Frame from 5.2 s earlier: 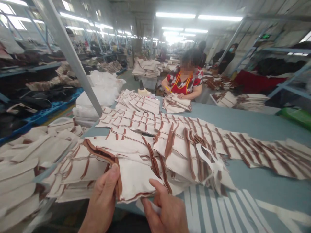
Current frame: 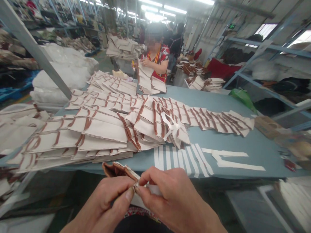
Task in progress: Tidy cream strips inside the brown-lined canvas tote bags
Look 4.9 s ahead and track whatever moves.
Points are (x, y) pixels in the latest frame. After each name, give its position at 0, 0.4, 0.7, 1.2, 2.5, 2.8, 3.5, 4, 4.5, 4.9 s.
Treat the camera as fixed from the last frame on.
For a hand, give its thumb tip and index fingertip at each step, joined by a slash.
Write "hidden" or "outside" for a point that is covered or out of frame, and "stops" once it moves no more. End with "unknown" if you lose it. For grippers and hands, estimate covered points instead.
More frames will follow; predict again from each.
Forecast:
brown-lined canvas tote bag: (131, 189) (140, 191) (138, 182) (136, 176) (133, 168) (130, 163) (144, 180) (141, 179) (131, 168) (129, 167)
cream fabric strip: (153, 190) (158, 183) (159, 179) (156, 174) (151, 173) (149, 169) (149, 177) (148, 172) (154, 178) (153, 180)
left hand: (130, 190)/(136, 196) (138, 184)/(135, 203) (138, 181)/(138, 197) (136, 174)/(137, 192) (136, 171)/(136, 185) (137, 170)/(140, 181) (136, 168)/(137, 182) (140, 162)/(132, 187) (138, 171)/(139, 185) (138, 171)/(139, 186)
right hand: (137, 187)/(138, 189) (141, 183)/(144, 189) (142, 178)/(145, 184) (140, 173)/(143, 177) (139, 169)/(144, 173) (143, 164)/(140, 167) (134, 169)/(142, 169) (131, 162)/(139, 165) (139, 181)/(146, 177) (138, 177)/(145, 179)

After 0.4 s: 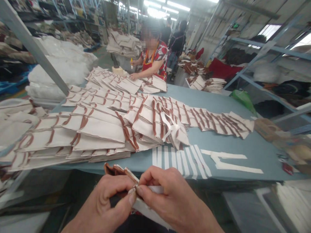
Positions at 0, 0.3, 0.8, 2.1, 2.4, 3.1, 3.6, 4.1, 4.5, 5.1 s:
brown-lined canvas tote bag: (136, 197) (134, 188) (132, 181) (129, 172) (127, 167) (140, 185) (137, 185) (128, 171) (126, 170) (130, 199)
cream fabric strip: (155, 190) (156, 186) (153, 179) (148, 177) (147, 174) (146, 183) (144, 178) (152, 182) (151, 184) (146, 189)
left hand: (134, 189)/(130, 210) (134, 186)/(133, 203) (132, 178)/(133, 198) (132, 175)/(132, 190) (133, 174)/(137, 187) (132, 172)/(133, 187) (137, 166)/(127, 192) (135, 175)/(135, 190) (134, 175)/(135, 191) (129, 181)/(125, 198)
right hand: (137, 190)/(140, 196) (138, 184)/(141, 190) (136, 178)/(140, 182) (136, 173)/(141, 178) (140, 168)/(136, 171) (131, 173)/(139, 173) (127, 167)/(136, 169) (136, 185)/(143, 181) (134, 182)/(142, 183) (124, 187)/(137, 188)

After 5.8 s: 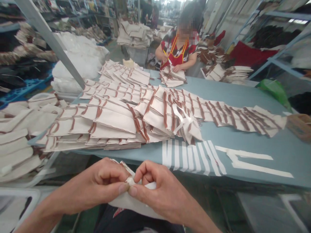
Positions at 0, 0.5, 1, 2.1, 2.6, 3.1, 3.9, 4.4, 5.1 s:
brown-lined canvas tote bag: (132, 197) (133, 205) (137, 204) (127, 175) (138, 195) (135, 190) (132, 179) (135, 176) (136, 168)
cream fabric strip: (150, 186) (140, 175) (152, 170) (146, 167) (152, 181) (155, 185) (151, 177) (152, 174) (154, 169)
right hand: (128, 190)/(138, 185) (107, 200)/(117, 181) (129, 183)/(134, 178) (139, 166)/(141, 164) (147, 179)/(157, 192) (146, 183)/(155, 196) (144, 173)/(152, 182) (144, 172)/(152, 181) (146, 169)/(153, 176)

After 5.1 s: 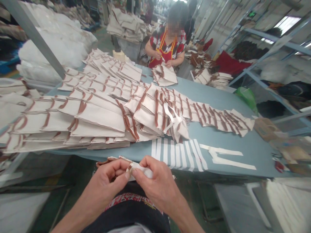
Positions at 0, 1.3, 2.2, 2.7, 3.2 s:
brown-lined canvas tote bag: (124, 170) (119, 160) (131, 168) (130, 162) (131, 163)
cream fabric strip: (143, 170) (143, 181) (136, 190) (131, 183) (126, 185)
left hand: (132, 173)/(131, 177) (129, 163)/(129, 166) (126, 170)/(127, 182) (117, 164)/(125, 169) (116, 173)/(125, 171)
right hand: (135, 170)/(142, 177) (142, 183)/(142, 190) (130, 168)/(137, 167) (132, 168)/(136, 169) (131, 171)/(132, 172)

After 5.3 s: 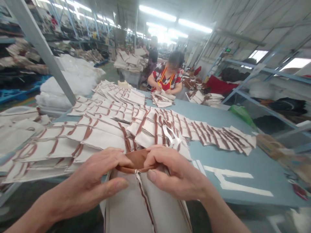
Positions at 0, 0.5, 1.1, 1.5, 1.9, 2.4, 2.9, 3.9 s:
brown-lined canvas tote bag: (143, 197) (135, 192) (136, 193) (139, 197) (130, 201) (130, 209) (122, 212) (124, 212)
left hand: (127, 181)/(129, 170) (133, 168)/(138, 177) (132, 174)/(125, 188) (135, 175)/(129, 191) (132, 174)/(131, 189) (135, 181)/(123, 192) unknown
right hand: (151, 173)/(152, 179) (150, 167)/(152, 173) (137, 186)/(147, 179) (138, 180)/(145, 179) (145, 177)/(141, 182) (135, 187)/(135, 192) (135, 192)/(132, 200) (132, 186)/(133, 196)

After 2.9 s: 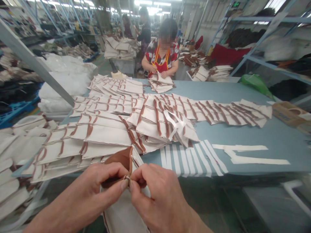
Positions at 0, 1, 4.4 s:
right hand: (137, 181)/(134, 189) (131, 177)/(133, 185) (166, 110)/(168, 108)

